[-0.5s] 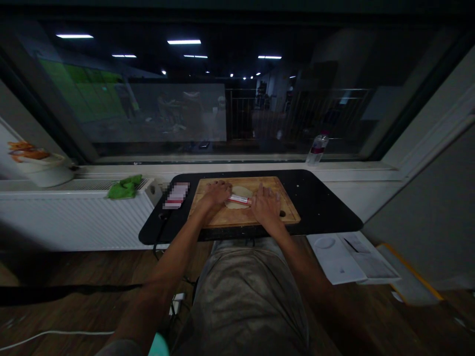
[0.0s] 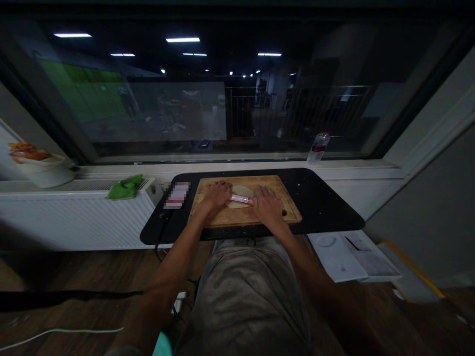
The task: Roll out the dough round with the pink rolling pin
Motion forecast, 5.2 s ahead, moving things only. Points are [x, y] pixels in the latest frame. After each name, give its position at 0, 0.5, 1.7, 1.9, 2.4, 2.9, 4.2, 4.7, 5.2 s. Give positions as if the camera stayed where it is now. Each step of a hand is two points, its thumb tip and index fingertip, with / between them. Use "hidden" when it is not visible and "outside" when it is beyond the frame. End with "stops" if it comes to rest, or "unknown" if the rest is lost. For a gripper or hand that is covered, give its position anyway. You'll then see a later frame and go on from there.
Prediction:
pink rolling pin with red and white label: [240, 199] [240, 203] [236, 184] [243, 174] [243, 171] [243, 172] [241, 191] [242, 197] [242, 200]
left hand: [227, 190]/[230, 188] [225, 200]/[228, 198] [216, 185]/[212, 182] [237, 200]/[229, 190] [230, 201]/[234, 196] [235, 186]/[236, 181] [226, 189]/[231, 183] [226, 193]/[226, 193] [226, 194]/[228, 195]
right hand: [255, 196]/[256, 186] [253, 206]/[246, 200] [245, 185]/[246, 183] [251, 179]/[254, 180] [252, 178]/[254, 180] [252, 177]/[253, 178] [256, 188]/[259, 189] [261, 192]/[264, 194] [263, 195]/[263, 192]

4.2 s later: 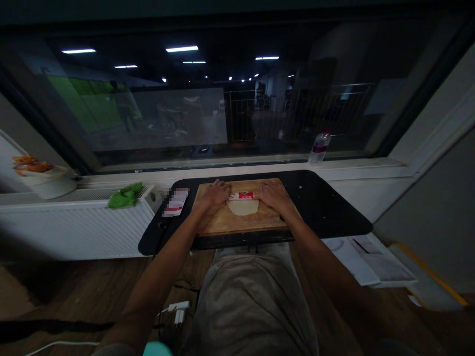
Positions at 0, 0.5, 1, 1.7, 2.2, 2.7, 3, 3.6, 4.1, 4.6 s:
pink rolling pin with red and white label: [242, 196] [243, 201] [242, 205] [242, 209] [241, 210] [242, 214] stops
left hand: [226, 194]/[232, 188] [226, 198]/[227, 198] [226, 199]/[228, 201] [226, 203]/[227, 203] [224, 206]/[226, 202] [224, 207]/[227, 205] [224, 209]/[227, 205] [224, 209]/[227, 203] [226, 208]/[228, 203] [225, 204]/[227, 199]
right hand: [257, 192]/[260, 193] [262, 196]/[265, 198] [264, 200]/[264, 196] [265, 208]/[262, 200] [266, 212]/[262, 203] [268, 217]/[262, 207] [268, 221]/[260, 210] [261, 215]/[258, 207] [260, 208]/[259, 207] [259, 206]/[259, 205]

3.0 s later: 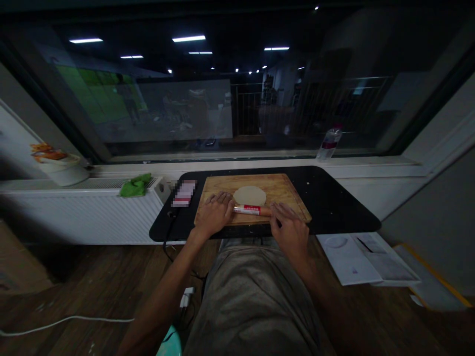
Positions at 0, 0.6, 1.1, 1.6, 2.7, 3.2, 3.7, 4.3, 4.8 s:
left hand: [231, 202]/[233, 199] [231, 202]/[233, 196] [233, 201]/[235, 197] [232, 198]/[233, 193] [233, 197]/[236, 191] [232, 195]/[235, 192] [233, 191]/[236, 188] stops
right hand: [274, 215]/[266, 204] [268, 209]/[264, 201] [267, 202]/[265, 201] [266, 200]/[266, 200] [267, 199]/[266, 202] [268, 196]/[267, 200] [267, 191]/[267, 196] [266, 190]/[265, 195] [266, 199]/[265, 199]

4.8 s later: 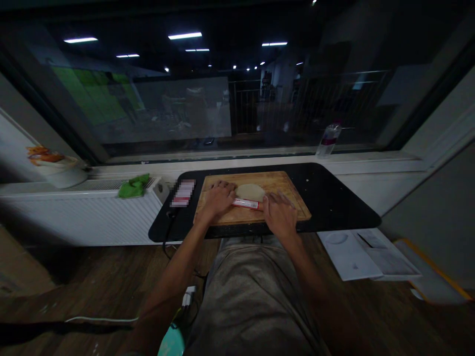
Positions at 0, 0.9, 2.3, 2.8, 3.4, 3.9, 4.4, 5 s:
pink rolling pin with red and white label: [247, 204] [248, 203] [260, 177] [257, 178] [252, 189] [248, 195] [247, 202] [246, 206]
left hand: [232, 189]/[235, 188] [233, 189]/[236, 188] [243, 188]/[242, 182] [256, 199]/[252, 183] [228, 175]/[229, 174] [233, 192]/[236, 187] [228, 197]/[233, 188] [228, 198]/[228, 200]
right hand: [266, 197]/[264, 196] [265, 196]/[265, 198] [275, 190]/[272, 183] [273, 191]/[268, 184] [267, 196]/[261, 188] [263, 186]/[259, 182] [265, 191]/[264, 187] [267, 198]/[267, 196]

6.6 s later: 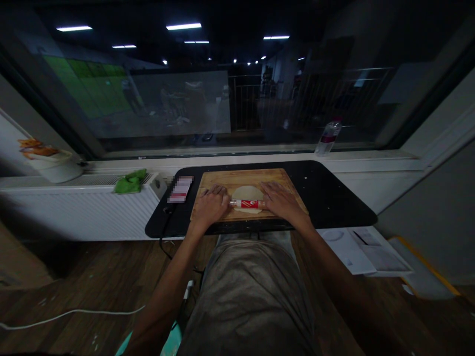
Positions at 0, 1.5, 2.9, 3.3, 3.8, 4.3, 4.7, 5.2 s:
left hand: [225, 195]/[227, 195] [226, 196]/[229, 197] [229, 192]/[232, 189] [230, 190]/[233, 190] [227, 194]/[232, 191] [230, 191]/[233, 189] [229, 195]/[231, 197] [231, 183]/[230, 183]
right hand: [265, 194]/[258, 184] [269, 200]/[266, 191] [271, 195]/[269, 196] [271, 198]/[267, 193] [268, 206]/[268, 193] [269, 193]/[269, 183] [269, 196]/[264, 194] [267, 181]/[266, 181]

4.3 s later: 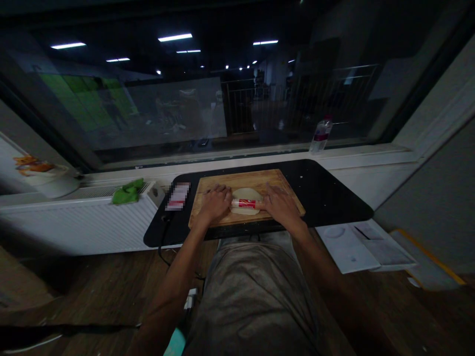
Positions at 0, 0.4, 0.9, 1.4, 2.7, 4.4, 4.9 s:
pink rolling pin with red and white label: [244, 204] [244, 207] [243, 198] [244, 198] [245, 199] [243, 194] [243, 195]
right hand: [266, 194]/[265, 184] [266, 197]/[262, 196] [264, 182]/[262, 182] [261, 184]/[260, 185] [261, 186]/[257, 187] [265, 184]/[257, 181] [261, 182]/[258, 171]

